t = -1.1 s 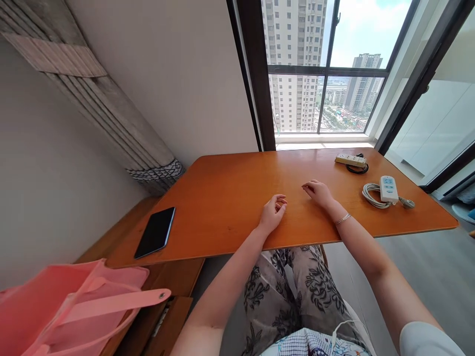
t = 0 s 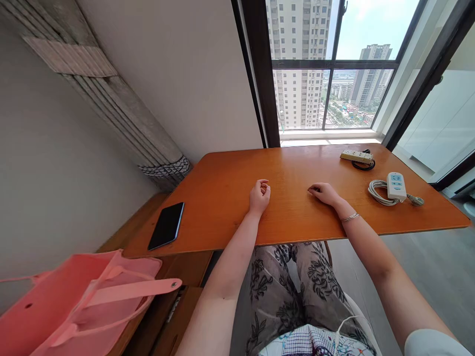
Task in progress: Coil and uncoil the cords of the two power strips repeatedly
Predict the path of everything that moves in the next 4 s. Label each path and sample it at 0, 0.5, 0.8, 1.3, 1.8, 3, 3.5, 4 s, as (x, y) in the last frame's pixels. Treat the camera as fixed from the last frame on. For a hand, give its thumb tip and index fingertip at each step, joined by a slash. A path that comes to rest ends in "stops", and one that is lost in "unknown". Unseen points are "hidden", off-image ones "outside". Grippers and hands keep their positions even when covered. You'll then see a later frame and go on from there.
right hand: (309, 191)/(307, 192) (309, 191)/(307, 193) (309, 191)/(307, 193) (309, 192)/(307, 193) (309, 192)/(307, 193) (316, 182)/(313, 179) unknown

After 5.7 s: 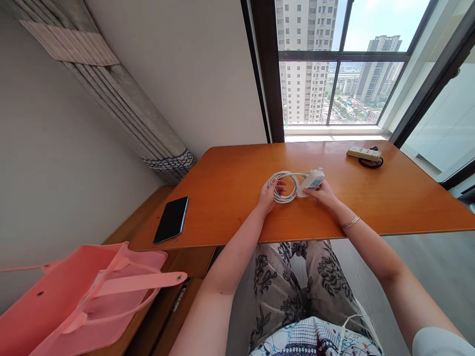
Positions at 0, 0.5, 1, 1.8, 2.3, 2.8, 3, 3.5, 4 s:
white power strip with blue sockets and white cord: (312, 182) (313, 183) (310, 188) (312, 191) (312, 187) (339, 175) (343, 175) stops
left hand: (278, 176)/(282, 180) (283, 179)/(283, 179) (283, 180)/(281, 177) (292, 190)/(291, 190) (268, 177)/(268, 174) (245, 175)/(232, 171) (253, 176)/(232, 169) (292, 186)/(297, 168) (298, 172)/(287, 155)
right hand: (303, 190)/(305, 182) (301, 194)/(308, 171) (300, 197)/(301, 183) (299, 199)/(297, 186) (302, 192)/(303, 179) (341, 165)/(332, 169) (354, 163)/(341, 167) stops

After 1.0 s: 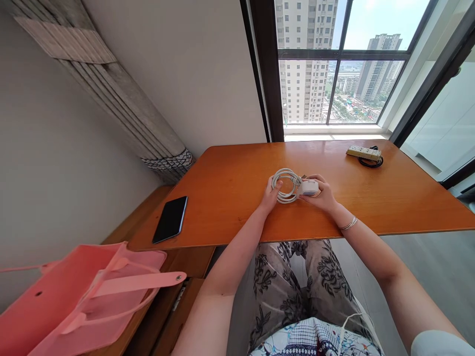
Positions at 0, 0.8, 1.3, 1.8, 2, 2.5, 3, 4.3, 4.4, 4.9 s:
white power strip with blue sockets and white cord: (310, 188) (311, 190) (311, 187) (338, 175) (343, 174) (346, 176) (345, 174) (430, 183) (429, 183) (424, 187)
left hand: (282, 180)/(280, 176) (292, 189)/(290, 189) (268, 176)/(267, 174) (244, 175)/(231, 171) (252, 175)/(231, 168) (292, 186)/(296, 167) (297, 172)/(287, 154) (172, 170)/(167, 163) unknown
right hand: (299, 196)/(300, 182) (299, 199)/(297, 186) (301, 191)/(303, 179) (341, 165)/(332, 169) (353, 163)/(341, 167) stops

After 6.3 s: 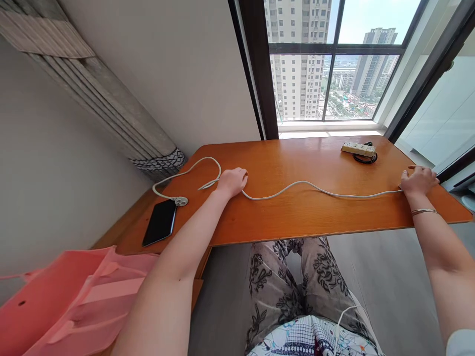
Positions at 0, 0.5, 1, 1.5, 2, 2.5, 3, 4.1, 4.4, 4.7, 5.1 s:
yellowish power strip with black cord: (358, 149) (358, 149) (352, 158) (301, 172) (301, 168) (335, 160) (323, 168) (315, 173) stops
left hand: (246, 177)/(247, 177) (281, 192)/(282, 195) (279, 192)/(283, 191) (300, 177)/(300, 178) (298, 183)/(298, 173) (288, 177)/(286, 169) (285, 178)/(288, 168) (293, 182)/(299, 175) (295, 182)/(296, 173) (293, 184)/(296, 174) (297, 182)/(296, 176)
right hand: (404, 171)/(409, 168) (355, 165)/(363, 159) (350, 167)/(352, 166) (297, 188)/(294, 187) (300, 181)/(307, 170) (324, 165)/(327, 163) (324, 165)/(316, 166) (309, 181)/(305, 169) stops

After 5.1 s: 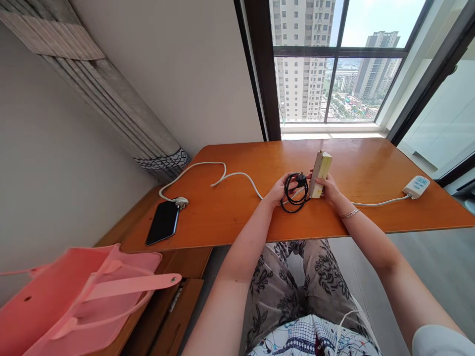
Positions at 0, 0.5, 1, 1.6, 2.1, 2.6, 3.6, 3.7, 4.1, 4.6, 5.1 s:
white power strip with blue sockets and white cord: (416, 187) (416, 187) (416, 187) (416, 187) (416, 187) (416, 187) (389, 187) (381, 188) (345, 190) (330, 189) (328, 189)
yellowish power strip with black cord: (320, 174) (322, 173) (355, 161) (452, 182) (442, 191) (433, 193) (404, 199) (390, 200) (359, 201) (346, 201) (342, 203)
left hand: (299, 183)/(298, 177) (300, 184)/(299, 175) (262, 170)/(256, 165) (159, 174)/(134, 162) (191, 176)/(182, 170) (212, 171)/(202, 164) (265, 126)/(263, 144) (257, 107)/(257, 131) (302, 52)/(304, 78) (295, 19)/(304, 54) (305, 76)/(323, 94)
right hand: (313, 180)/(311, 171) (319, 175)/(312, 170) (358, 157)/(350, 157) outside/(459, 176) (434, 184)/(450, 190) (418, 181)/(442, 188) (328, 177)/(326, 177) (327, 172)/(327, 178) (297, 175)/(297, 161) (290, 167)/(283, 173) (292, 158)/(295, 169)

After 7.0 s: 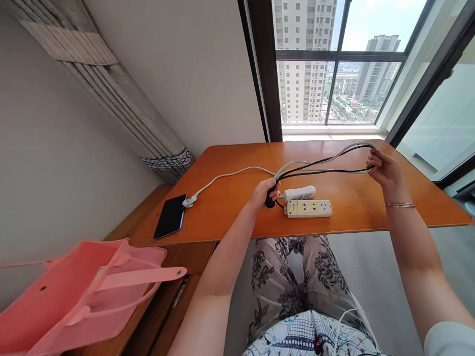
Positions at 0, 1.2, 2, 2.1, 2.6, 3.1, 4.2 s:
white power strip with blue sockets and white cord: (300, 193) (306, 189) (311, 193) stops
yellowish power strip with black cord: (309, 208) (319, 202) (331, 211) (331, 210) (331, 210) (328, 210) (327, 208)
left hand: (277, 180)/(276, 189) (298, 167)/(296, 176) (284, 167)/(307, 185) (276, 168)/(307, 184) (310, 192)/(310, 191) (302, 195)/(302, 193) (303, 190)/(302, 186)
right hand: (373, 150)/(374, 151) (305, 226)/(306, 229) (295, 159)/(294, 165) (296, 161)/(295, 166) (305, 163)/(303, 160) (308, 191)/(298, 175) (306, 181)/(304, 176)

